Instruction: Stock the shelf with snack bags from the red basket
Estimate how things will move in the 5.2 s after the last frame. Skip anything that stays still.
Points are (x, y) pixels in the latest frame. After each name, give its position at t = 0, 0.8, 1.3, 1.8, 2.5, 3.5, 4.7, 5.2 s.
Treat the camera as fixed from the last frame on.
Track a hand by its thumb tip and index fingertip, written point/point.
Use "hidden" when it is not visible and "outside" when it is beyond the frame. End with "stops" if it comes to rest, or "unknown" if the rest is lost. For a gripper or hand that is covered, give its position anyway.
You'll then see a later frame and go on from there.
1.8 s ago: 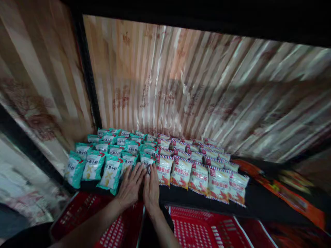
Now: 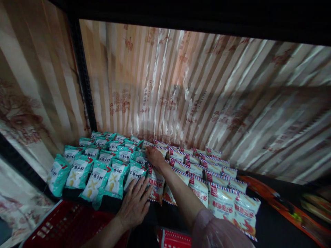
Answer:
left hand: (149, 202)/(154, 187) (149, 204)/(155, 189) (148, 204)/(155, 191) (149, 204)/(156, 190) (160, 204)/(164, 190) (165, 200)/(168, 186) stops
right hand: (147, 150)/(146, 149) (145, 142)/(148, 141) (147, 143)/(148, 143) (173, 198)/(171, 183) (176, 178)/(171, 168) (165, 159)/(165, 167) (162, 152)/(160, 153) (164, 143)/(165, 145)

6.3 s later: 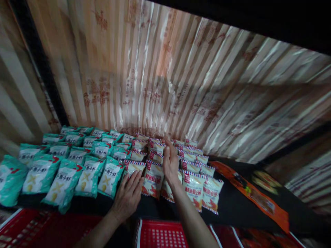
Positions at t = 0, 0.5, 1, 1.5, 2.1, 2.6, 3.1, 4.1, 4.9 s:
left hand: (140, 191)/(144, 179) (159, 198)/(165, 183) (161, 195)/(167, 182) (164, 187)/(167, 176) (163, 185)/(164, 174) (164, 186)/(167, 173) (152, 146)/(158, 143) (150, 146)/(155, 144) (150, 146)/(154, 145)
right hand: (168, 149)/(165, 141) (170, 186)/(167, 175) (168, 183)/(166, 171) (169, 161)/(166, 156) (165, 157)/(162, 153) (169, 149)/(165, 147) (169, 148)/(163, 144) (164, 147)/(158, 142) (158, 135)/(157, 141)

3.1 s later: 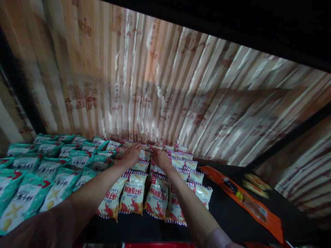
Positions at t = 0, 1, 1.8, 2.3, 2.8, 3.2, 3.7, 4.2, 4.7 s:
left hand: (137, 152)/(144, 149) (135, 152)/(141, 150) (135, 152)/(140, 151) (134, 153)/(139, 152) (134, 152)/(141, 150) (148, 166)/(152, 165) (162, 196)/(167, 188) (157, 200)/(163, 189) (156, 210)/(162, 196)
right hand: (155, 154)/(150, 150) (151, 153)/(145, 148) (144, 140)/(144, 147) unknown

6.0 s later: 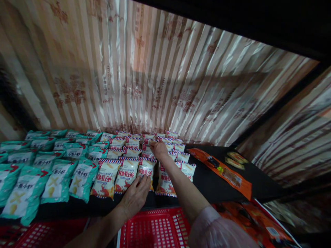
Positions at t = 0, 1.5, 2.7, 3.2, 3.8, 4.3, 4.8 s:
right hand: (152, 146)/(151, 149) (153, 141)/(152, 141) (149, 139)/(148, 139) (149, 134)/(149, 136) (147, 135)/(150, 137) (146, 135)/(148, 137) (147, 134)/(148, 134)

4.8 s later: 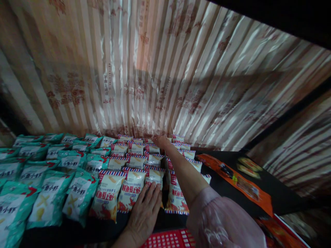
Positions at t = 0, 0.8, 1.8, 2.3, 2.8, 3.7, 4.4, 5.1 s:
white and red snack bag: (177, 194) (177, 193) (177, 198) (180, 195) (175, 194) (175, 195) (182, 201) (179, 197)
left hand: (157, 205)/(162, 193) (165, 217)/(172, 203) outside/(186, 226) outside/(183, 221) (178, 244)/(181, 215) (169, 236)/(178, 211) (174, 232)/(181, 207) (172, 223)/(178, 206)
right hand: (152, 139)/(153, 139) (196, 199)/(188, 187) (201, 240)/(189, 214) (200, 236)/(187, 217) (196, 229)/(185, 213) (189, 224)/(179, 216) (195, 229)/(184, 220) (192, 218)/(182, 209)

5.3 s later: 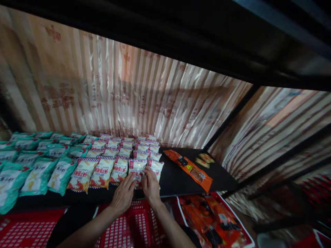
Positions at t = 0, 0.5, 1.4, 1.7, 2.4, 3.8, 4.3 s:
left hand: (130, 190)/(137, 181) (133, 152)/(137, 150) (133, 148)/(133, 152) (132, 151)/(132, 153) stops
right hand: (146, 177)/(141, 171) (146, 153)/(141, 152) (140, 151)/(140, 152) (139, 152)/(139, 153) (141, 146)/(139, 146) (144, 140)/(144, 141) (140, 139)/(141, 141)

